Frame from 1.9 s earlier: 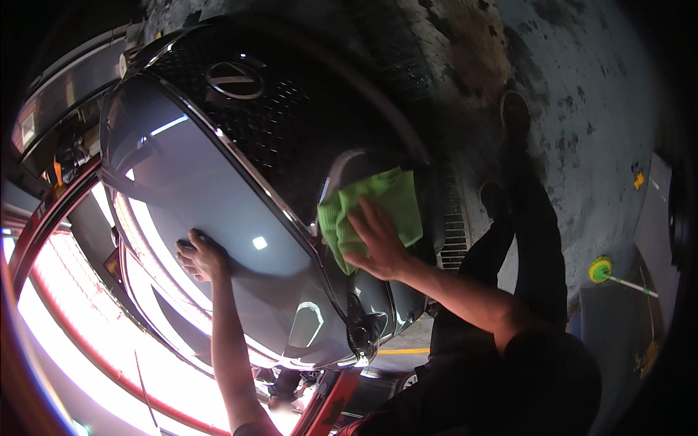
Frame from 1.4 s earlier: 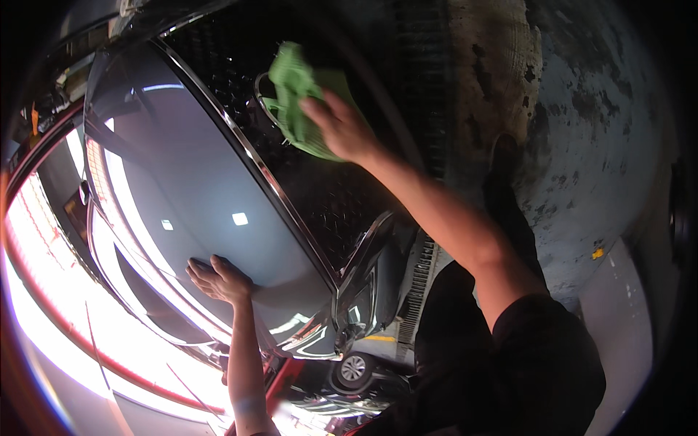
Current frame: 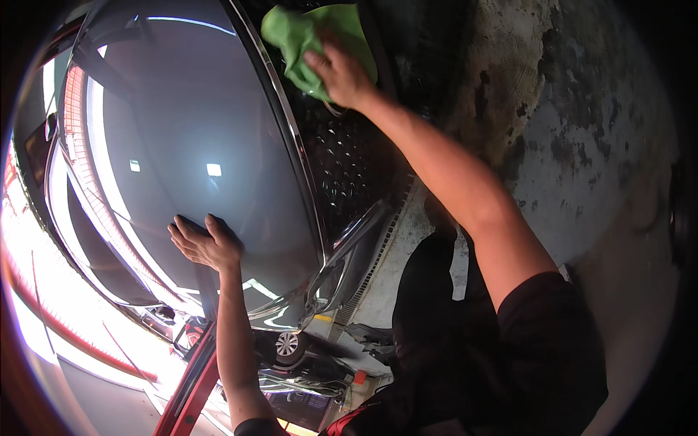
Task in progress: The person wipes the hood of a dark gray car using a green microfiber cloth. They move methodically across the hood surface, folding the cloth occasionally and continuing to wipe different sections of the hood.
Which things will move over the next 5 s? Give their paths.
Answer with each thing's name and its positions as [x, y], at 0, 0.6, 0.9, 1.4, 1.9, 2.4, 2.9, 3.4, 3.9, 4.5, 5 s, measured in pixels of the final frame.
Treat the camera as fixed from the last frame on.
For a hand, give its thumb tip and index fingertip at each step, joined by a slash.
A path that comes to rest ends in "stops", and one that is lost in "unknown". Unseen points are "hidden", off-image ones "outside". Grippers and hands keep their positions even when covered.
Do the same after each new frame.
green microfiber cloth: [320, 49] [336, 56] [353, 108] [437, 83] [374, 118] [376, 31] [355, 128] [371, 98] [408, 104] [339, 73] [332, 66]
right hand: [310, 63]/[307, 49] [329, 53]/[335, 58] [351, 91]/[358, 99] [439, 91]/[426, 71] [382, 133]/[357, 121] [363, 57]/[342, 53] [378, 120]/[363, 119] [374, 112]/[367, 106] [422, 88]/[400, 99] [332, 84]/[328, 86] [321, 77]/[319, 75]

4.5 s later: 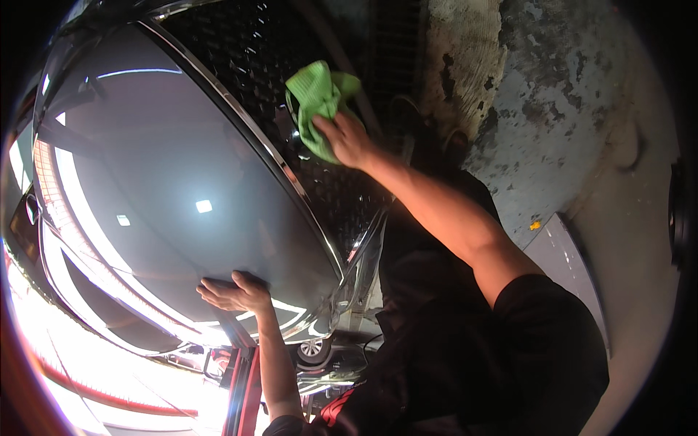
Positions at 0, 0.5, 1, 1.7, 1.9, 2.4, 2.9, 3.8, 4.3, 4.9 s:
green microfiber cloth: [318, 104] [311, 99] [379, 221] [439, 9] outside outside [124, 15] [139, 3] outside [106, 12]
left hand: [232, 272]/[201, 281] [234, 272]/[202, 282] [270, 290]/[240, 233] [467, 43]/[427, 14] [529, 52]/outside [373, 61]/[344, 22] [198, 137]/[196, 126] unknown
right hand: [315, 119]/[310, 117] [304, 115]/[299, 109] [398, 201]/[382, 227] [499, 40]/[462, 46] outside/[461, 6] unknown

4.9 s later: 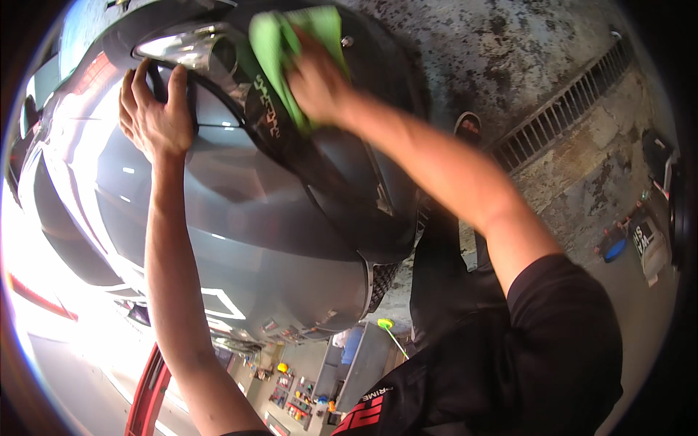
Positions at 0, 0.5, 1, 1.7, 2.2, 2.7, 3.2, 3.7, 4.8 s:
green microfiber cloth: [294, 57] [279, 31] [396, 155] [401, 152] [405, 234] [397, 208] [303, 35] [395, 115] [360, 41]
left hand: [183, 69]/[143, 60] [174, 61]/[137, 55] [165, 58]/[133, 50] [169, 61]/[135, 53] [166, 55]/[132, 46] [168, 60]/[134, 53] [174, 74]/[141, 65] [179, 80]/[145, 70] [137, 121]/[122, 98]
right hand: [286, 74]/[275, 51] [257, 21]/[254, 2] [385, 165]/[388, 139] [383, 164]/[402, 136] [410, 236]/[412, 227] [393, 203]/[391, 196] [274, 34]/outside [381, 118]/[393, 79] [347, 31]/[350, 25]

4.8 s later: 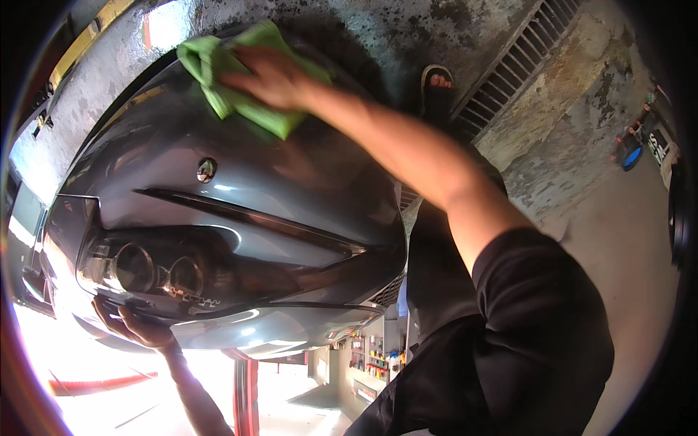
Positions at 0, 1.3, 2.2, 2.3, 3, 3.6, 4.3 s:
green microfiber cloth: [249, 78] [174, 157] [251, 36] [271, 32] [97, 231] [60, 231] [70, 244]
left hand: [123, 312]/[99, 299] [131, 303]/[102, 296] [146, 340]/[114, 323] [147, 340]/[115, 322] [163, 293]/[131, 287] [176, 301]/[141, 291] [167, 301]/[134, 288]
right hand: [224, 85]/[229, 62] [197, 227]/[168, 195] [236, 48]/[234, 46] [253, 47]/[250, 45] [131, 283]/[110, 263] [66, 253]/[54, 232] [81, 260]/[69, 253]

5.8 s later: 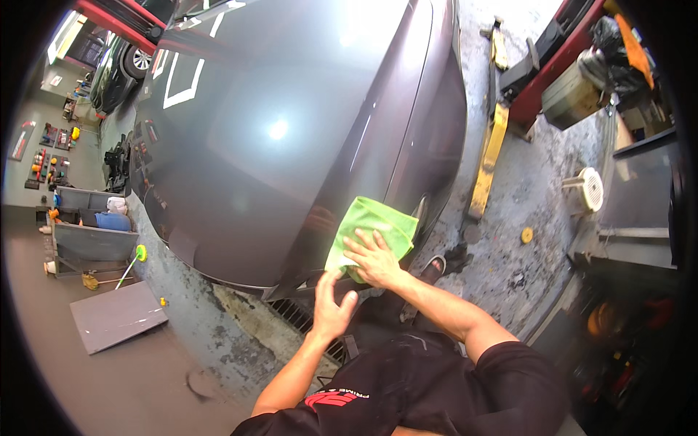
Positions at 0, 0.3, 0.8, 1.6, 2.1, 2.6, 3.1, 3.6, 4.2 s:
green microfiber cloth: [373, 234] [381, 279] [413, 284] [564, 347] [577, 319] [515, 322] [595, 307] [568, 358] [549, 335]
left hand: [353, 297]/[335, 273] [366, 272]/[354, 249] [393, 270]/[398, 256] [575, 317]/[582, 308] [562, 248]/[563, 239] [506, 306]/[507, 301] [568, 287]/[584, 264] [510, 378]/[564, 337] [501, 292]/[503, 285]
right hand: [353, 268]/[346, 248] [367, 268]/[365, 264] [443, 292]/[447, 261] [579, 350]/[580, 329] [625, 324]/[623, 319] [550, 347]/[548, 343] [614, 344]/[615, 330] [618, 353]/[611, 348] [607, 324]/[604, 319]

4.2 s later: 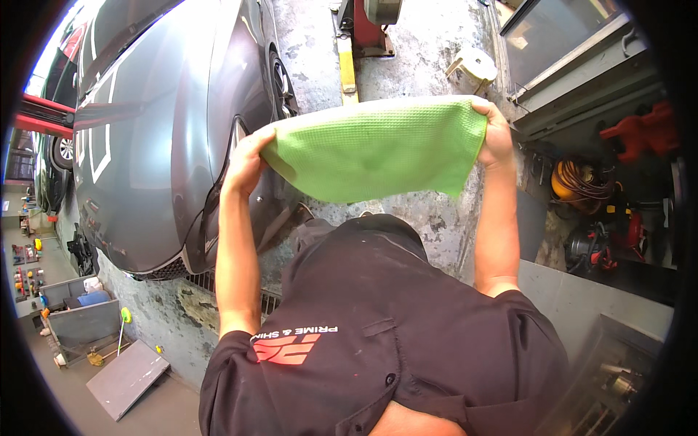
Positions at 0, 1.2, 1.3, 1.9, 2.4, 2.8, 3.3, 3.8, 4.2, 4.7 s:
green microfiber cloth: [376, 147] [320, 45] [327, 34] [387, 76] [358, 128] [281, 159] [252, 119] [177, 125] [126, 90] [115, 239]
left hand: [267, 130]/[282, 129] [162, 80]/[151, 81] [138, 77]/[117, 90] [342, 16]/[332, 19] [305, 88]/[323, 95] [270, 124]/[268, 126] [230, 184]/[219, 176] [278, 326]/[283, 332] [254, 318]/[261, 321] [240, 313]/[247, 316]
right hand: [475, 105]/[458, 100] [539, 38]/[531, 27] [601, 58]/[590, 41] [370, 59]/[367, 54] [352, 117]/[348, 111] [343, 124]/[338, 129] [246, 121]/[243, 109] [176, 125]/[171, 109] [117, 101]/[120, 82] [120, 248]/[116, 249]

